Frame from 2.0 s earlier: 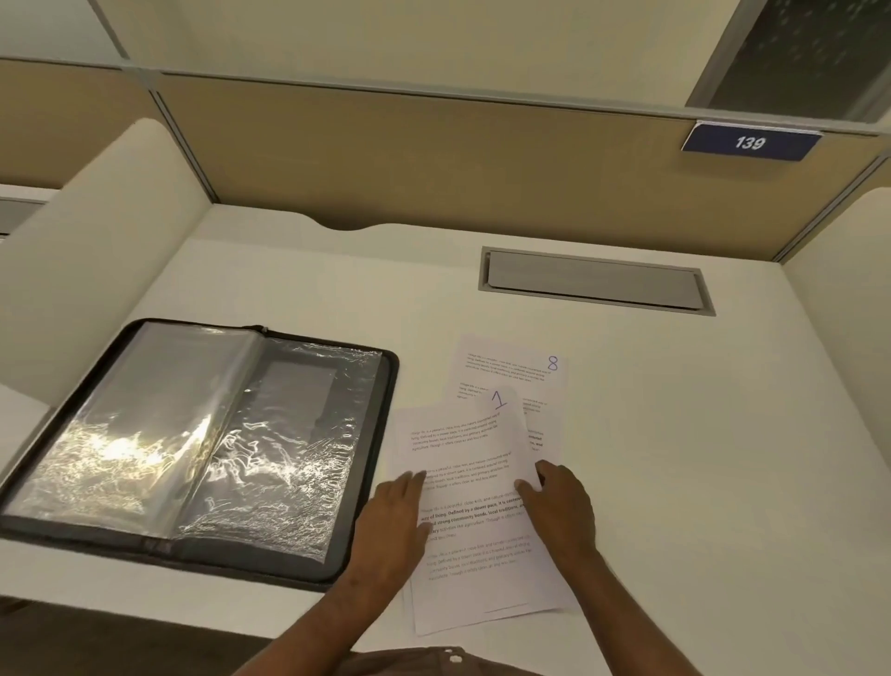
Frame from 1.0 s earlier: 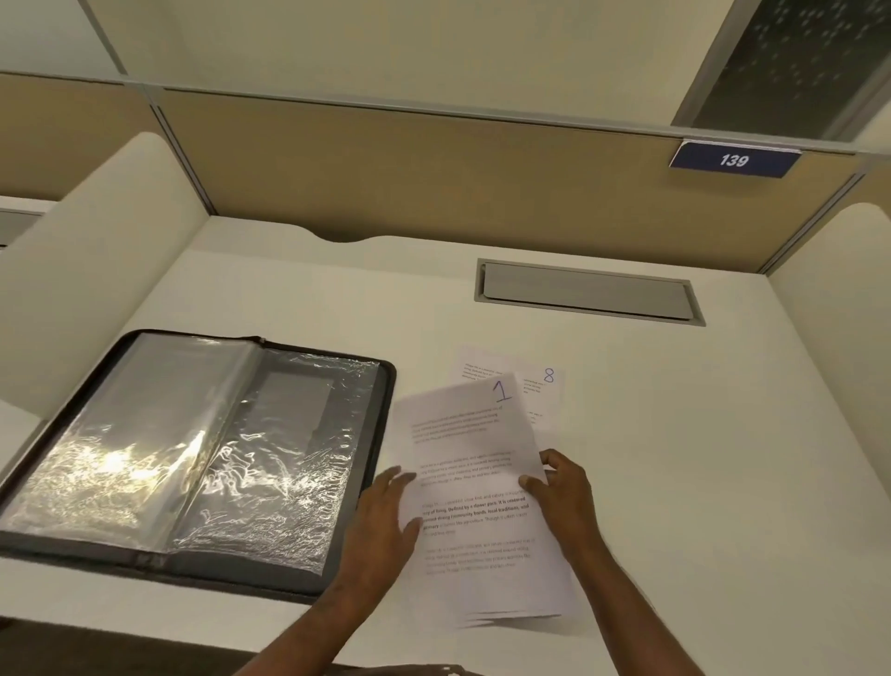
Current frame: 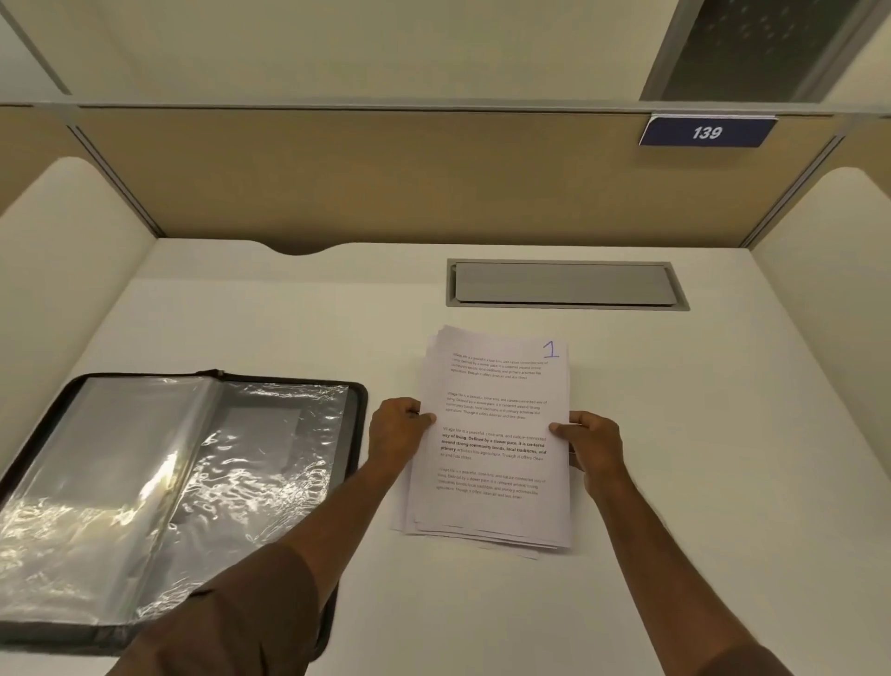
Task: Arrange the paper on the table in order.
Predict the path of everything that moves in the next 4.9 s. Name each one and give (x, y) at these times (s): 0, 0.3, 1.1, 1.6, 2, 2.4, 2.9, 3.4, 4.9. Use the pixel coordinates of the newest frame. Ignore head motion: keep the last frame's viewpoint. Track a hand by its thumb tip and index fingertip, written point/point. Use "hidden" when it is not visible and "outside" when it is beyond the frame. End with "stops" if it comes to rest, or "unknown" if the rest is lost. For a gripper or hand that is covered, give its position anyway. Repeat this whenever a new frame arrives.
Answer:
printed sheet numbered 1: (494, 436) (494, 442) (482, 448) (479, 448) (476, 442) (470, 424) (456, 408) (438, 412) (141, 375)
stack of printed sheets: (493, 440) (492, 446) (482, 453) (480, 452) (476, 446) (471, 428) (457, 406) (441, 406) (178, 379)
left hand: (433, 418)/(422, 429) (432, 414)/(427, 409) (427, 419)/(405, 405) (434, 423)/(409, 407) (434, 423)/(409, 408) (417, 411)/(412, 404) (396, 406)/(399, 399) (375, 424)/(382, 414) (125, 389)/(136, 383)
right hand: (552, 431)/(553, 423) (544, 433)/(545, 424) (523, 440)/(529, 436) (523, 434)/(532, 425) (514, 441)/(516, 423) (513, 433)/(516, 409) (521, 410)/(519, 422) (507, 421)/(502, 422) (237, 361)/(240, 368)

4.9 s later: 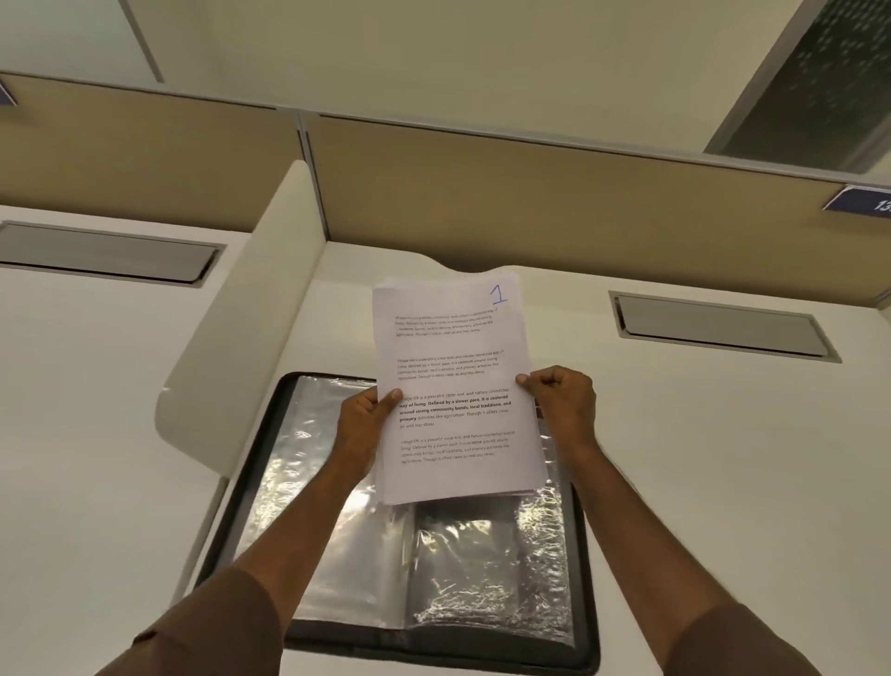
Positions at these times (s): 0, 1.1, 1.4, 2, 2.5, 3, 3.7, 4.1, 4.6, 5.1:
printed sheet numbered 1: (455, 386) (433, 351) (420, 295) (378, 278) (372, 297) stops
printed sheet numbered 2: hidden (357, 413) (362, 416) (352, 414) (358, 436) (355, 429) (365, 418) (385, 407) (407, 413) (407, 432)
stack of printed sheets: (455, 390) (357, 413) (362, 416) (352, 414) (358, 436) (355, 429) (365, 418) (385, 407) (404, 415) (404, 435)
left hand: (400, 395)/(405, 390) (334, 391)/(342, 393) (311, 398)/(322, 405) (306, 404)/(319, 413) (309, 427)/(320, 435) (303, 419)/(317, 421) (318, 402)/(326, 415) (331, 407)/(342, 410) (341, 413)/(351, 412) (338, 433)/(344, 431)
right hand: (517, 378)/(524, 386) (485, 349)/(484, 348) (467, 295)/(468, 294) (415, 276)/(419, 279) (409, 284)/(421, 292) (376, 324)/(386, 300) (427, 293)/(428, 290) (452, 379)/(455, 384) (470, 400)/(473, 401) (469, 418)/(472, 418)

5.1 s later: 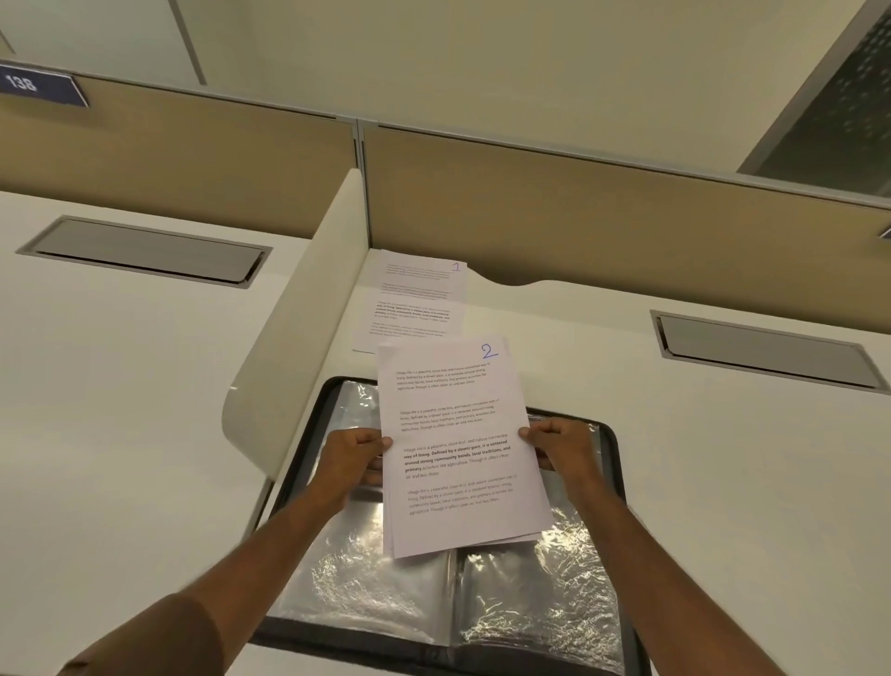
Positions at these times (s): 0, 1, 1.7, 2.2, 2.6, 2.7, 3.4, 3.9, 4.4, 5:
printed sheet numbered 2: (458, 445) (467, 443) (526, 349) (541, 320) (530, 326) (530, 327) (526, 326) (520, 321) (534, 293) (534, 293)
printed sheet numbered 3: hidden hidden (414, 421) (413, 374) (425, 345) (428, 342) (436, 339) (439, 343) (458, 341) (469, 374)
stack of printed sheets: (455, 447) (452, 445) (414, 421) (414, 372) (427, 342) (430, 338) (438, 336) (440, 339) (459, 339) (470, 373)
left hand: (390, 442)/(395, 440) (385, 435)/(391, 434) (379, 397)/(386, 397) (379, 355)/(386, 354) (389, 326)/(397, 324) (394, 324)/(401, 320) (406, 320)/(413, 317) (408, 324)/(413, 321) (427, 313)/(431, 312) (408, 361)/(410, 347)
right hand: (522, 433)/(524, 434) (525, 426)/(520, 434) (577, 366)/(581, 364) (589, 331)/(594, 332) (573, 325)/(582, 329) (571, 327)/(579, 333) (511, 345)/(530, 319) (505, 337)/(523, 313) (514, 327)/(481, 339) (526, 357)/(535, 347)

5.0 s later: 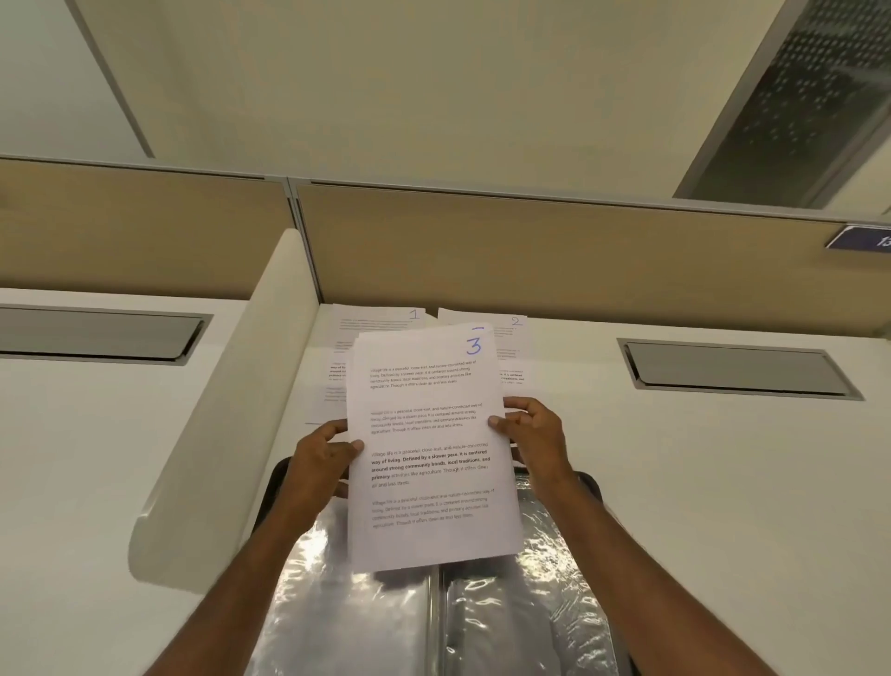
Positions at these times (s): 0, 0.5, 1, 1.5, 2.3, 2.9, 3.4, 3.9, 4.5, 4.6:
printed sheet numbered 3: (430, 446) (437, 474) (469, 469) (545, 427) (617, 362) (600, 374) (596, 376) (591, 326) stops
printed sheet numbered 4: hidden hidden hidden (453, 459) (482, 431) (510, 417) (521, 419) (559, 423) (653, 469) (659, 474)
stack of printed sheets: (430, 446) (437, 476) (457, 477) (449, 458) (483, 430) (510, 417) (520, 420) (555, 424) (630, 465) (632, 471)
left hand: (360, 442)/(361, 425) (373, 473)/(371, 461) (391, 472)/(387, 460) (420, 459)/(413, 447) (435, 433)/(425, 421) (465, 420)/(459, 409) (475, 418)/(465, 407) (504, 424)/(496, 413) (561, 469)/(546, 452) (561, 476)/(545, 458)
right hand: (490, 421)/(499, 407) (498, 451)/(506, 448) (527, 443)/(528, 445) (607, 410)/(610, 410) (669, 354)/(678, 351) (643, 359)/(650, 359) (650, 352)/(656, 352) (643, 372)/(649, 360) (709, 448)/(700, 444) (712, 454)/(711, 449)

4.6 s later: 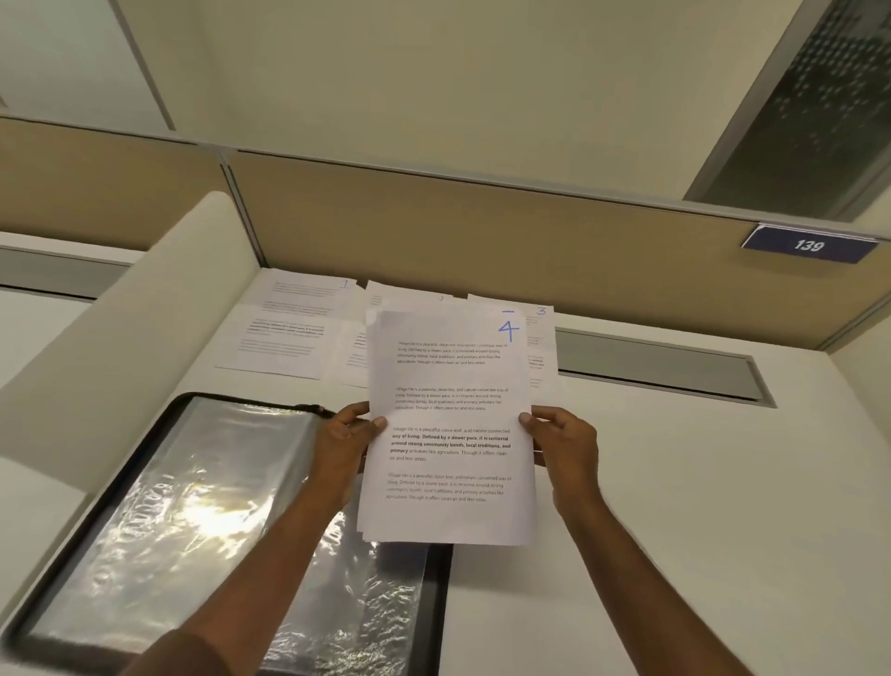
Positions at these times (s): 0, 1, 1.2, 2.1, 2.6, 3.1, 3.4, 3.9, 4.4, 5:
printed sheet numbered 4: (452, 424) (462, 431) (496, 432) (647, 376) (644, 359) (632, 372) (656, 369) stops
printed sheet numbered 5: hidden (365, 420) (394, 417) (529, 415) (510, 407) (522, 403) (531, 401) (555, 396) (573, 424) (593, 434)
stack of printed sheets: (450, 425) (372, 420) (395, 417) (531, 414) (515, 405) (526, 401) (533, 399) (556, 396) (568, 425) (581, 435)
left hand: (386, 423)/(380, 407) (362, 417)/(364, 403) (378, 413)/(379, 398) (486, 407)/(480, 395) (474, 395)/(467, 387) (484, 393)/(477, 385) (490, 391)/(480, 383) (505, 391)/(501, 381) (510, 417)/(499, 404) (521, 425)/(513, 409)
right hand: (523, 417)/(524, 412) (536, 419)/(537, 421) (561, 423)/(562, 425) (693, 381)/(694, 381) (680, 364)/(687, 367) (667, 368)/(678, 377) (678, 373)/(689, 378) (657, 365)/(649, 366) (638, 417)/(642, 422) (653, 430)/(654, 446)

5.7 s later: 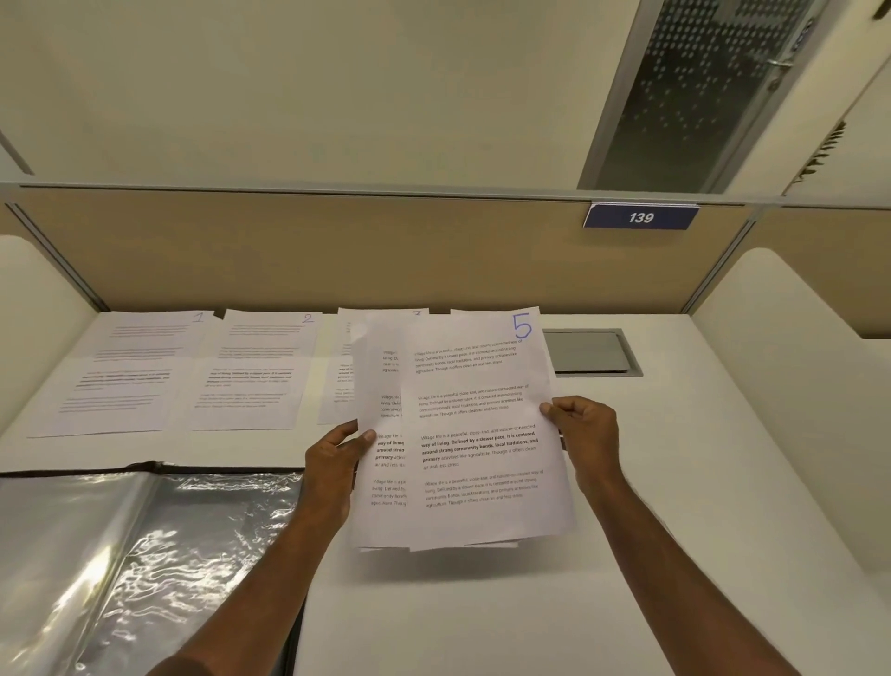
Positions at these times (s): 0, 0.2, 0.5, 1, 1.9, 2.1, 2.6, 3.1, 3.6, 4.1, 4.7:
printed sheet numbered 5: (483, 426) (508, 415) (566, 380) (609, 358) stops
stack of printed sheets: (386, 435) (402, 428) (447, 414) (480, 395) (478, 385) (480, 387) (493, 396) (481, 427) (444, 482) (442, 526) (493, 513)
left hand: (376, 436)/(370, 421) (387, 430)/(379, 417) (404, 417)/(397, 404) (432, 394)/(423, 385) (434, 387)/(430, 378) (436, 388)/(429, 380) (444, 396)/(440, 387) (422, 431)/(418, 418) (374, 472)/(371, 454) (366, 512)/(370, 497) (416, 496)/(420, 486)
right hand: (542, 408)/(542, 412) (566, 400)/(564, 404) (621, 372)/(622, 375) (655, 347)/(659, 350) (645, 350)/(649, 357) (649, 350)/(648, 353) (601, 356)/(595, 347) (560, 407)/(549, 415) (524, 470)/(521, 469) (528, 524)/(529, 528) (590, 512)/(587, 515)

